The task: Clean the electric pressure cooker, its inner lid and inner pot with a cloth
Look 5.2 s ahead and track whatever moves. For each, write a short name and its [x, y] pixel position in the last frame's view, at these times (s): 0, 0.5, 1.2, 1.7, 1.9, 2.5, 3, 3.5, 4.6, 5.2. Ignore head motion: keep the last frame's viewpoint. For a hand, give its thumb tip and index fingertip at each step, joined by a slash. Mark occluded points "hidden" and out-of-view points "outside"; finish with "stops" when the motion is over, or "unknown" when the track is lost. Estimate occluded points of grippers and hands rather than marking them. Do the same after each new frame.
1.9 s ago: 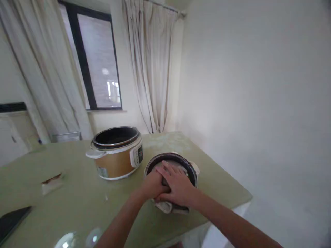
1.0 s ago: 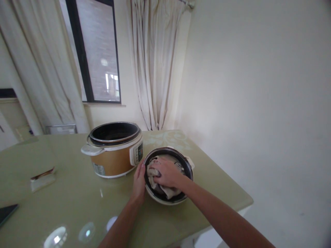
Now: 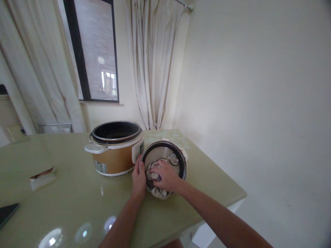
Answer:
beige patterned cloth: [159, 180] [160, 161] [162, 158] [165, 176] [163, 161] [168, 172] [153, 172] [161, 164] [153, 166] [164, 170]
right hand: [152, 183]/[150, 173] [154, 155]/[155, 150] [162, 157]/[160, 150] [164, 179]/[161, 171] [163, 157]/[162, 152] [166, 173]/[163, 167] [146, 174]/[145, 166] [163, 164]/[162, 155] [149, 164]/[150, 154] [178, 156]/[178, 154]

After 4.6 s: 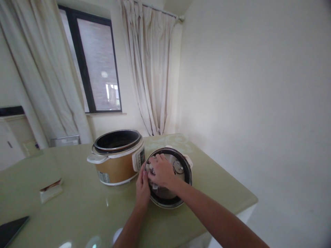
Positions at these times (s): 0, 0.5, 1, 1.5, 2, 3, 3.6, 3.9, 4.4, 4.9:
round pressure cooker lid: [168, 177] [161, 174] [159, 174] [159, 174] [159, 176] [157, 179] [160, 178] stops
beige patterned cloth: [155, 174] [165, 177] [165, 174] [176, 161] [176, 176] [165, 165] [161, 176] [159, 181] [172, 165] [171, 187]
left hand: [145, 171]/[146, 163] [146, 173]/[140, 163] [169, 181]/[171, 167] [175, 160]/[172, 152] [174, 185]/[176, 176] [161, 162]/[161, 153] unknown
right hand: [150, 172]/[151, 162] [180, 162]/[180, 159] [180, 166]/[177, 164] [183, 165]/[176, 166] unknown

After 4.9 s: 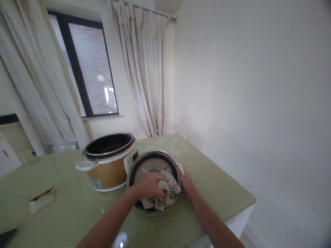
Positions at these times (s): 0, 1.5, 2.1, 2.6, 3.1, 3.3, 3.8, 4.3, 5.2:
round pressure cooker lid: [154, 182] [151, 181] [154, 181] [157, 174] [160, 166] [160, 166] [159, 166] [159, 168] [160, 169]
beige patterned cloth: [165, 191] [162, 195] [166, 166] [165, 186] [161, 165] [170, 163] [166, 174] [159, 160] [158, 175]
left hand: [162, 195]/[166, 187] [158, 209]/[161, 195] [164, 165]/[163, 155] [161, 191]/[164, 183] [157, 166]/[156, 158] [171, 160]/[168, 157] [164, 173]/[161, 173] [157, 157]/[154, 153] [154, 175]/[154, 168]
right hand: [178, 167]/[172, 169] [166, 162]/[166, 160] [174, 158]/[170, 165] [176, 158]/[174, 163] [179, 158]/[178, 159] [180, 158]/[178, 159] [180, 157]/[177, 160] [178, 157]/[177, 159] [181, 158]/[176, 163]

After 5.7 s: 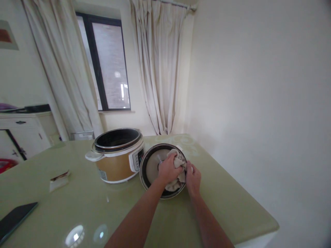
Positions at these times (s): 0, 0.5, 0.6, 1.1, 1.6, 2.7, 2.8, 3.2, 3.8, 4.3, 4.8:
beige patterned cloth: [176, 169] [166, 176] [168, 177] [162, 180] [161, 157] [160, 158] [165, 153] [174, 167] [164, 171] [173, 164] [170, 187]
left hand: [178, 167]/[176, 155] [157, 179]/[153, 165] [158, 181]/[151, 166] [145, 171]/[145, 166] [144, 174]/[145, 167] [143, 174]/[144, 166] [143, 174]/[144, 166] [144, 175]/[147, 169] [143, 174]/[145, 168] stops
right hand: [189, 161]/[184, 165] [189, 161]/[184, 166] [191, 162]/[187, 161] [156, 190]/[159, 172] [152, 158]/[155, 148] [149, 166]/[144, 164] [155, 160]/[151, 157] [176, 175]/[173, 167] [158, 184]/[149, 171] [171, 161]/[167, 155] [164, 201]/[157, 190]

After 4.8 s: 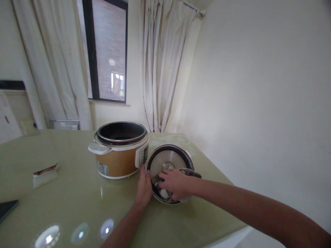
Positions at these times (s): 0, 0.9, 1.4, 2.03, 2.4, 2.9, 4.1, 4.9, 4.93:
beige patterned cloth: [173, 184] [187, 183] [171, 203] [175, 176] [166, 167] [171, 175] [174, 168] stops
right hand: [169, 197]/[162, 187] [189, 182]/[185, 177] [152, 186]/[152, 177] [171, 180]/[169, 171] [155, 162]/[154, 156] [163, 188]/[159, 180] [165, 162]/[164, 156] stops

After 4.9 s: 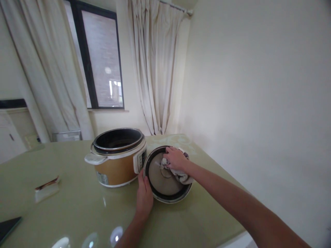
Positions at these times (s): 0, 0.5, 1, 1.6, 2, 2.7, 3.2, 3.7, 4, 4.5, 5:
round pressure cooker lid: [168, 174] [168, 173] [168, 173] [166, 170] [165, 168] [165, 169] [165, 168] [166, 169] [165, 168] [166, 169] [168, 170]
beige patterned cloth: [177, 169] [170, 178] [181, 174] [173, 165] [172, 170] [174, 171] [176, 167] [170, 169] [176, 168] [165, 168] [177, 161]
right hand: [166, 165]/[165, 158] [161, 191]/[159, 183] [175, 172]/[173, 167] [164, 161]/[164, 156] [163, 180]/[161, 174] [169, 178]/[167, 173] [167, 160]/[167, 156] [158, 174]/[158, 167] [166, 160]/[167, 157] [151, 171]/[149, 165] [171, 155]/[169, 152]

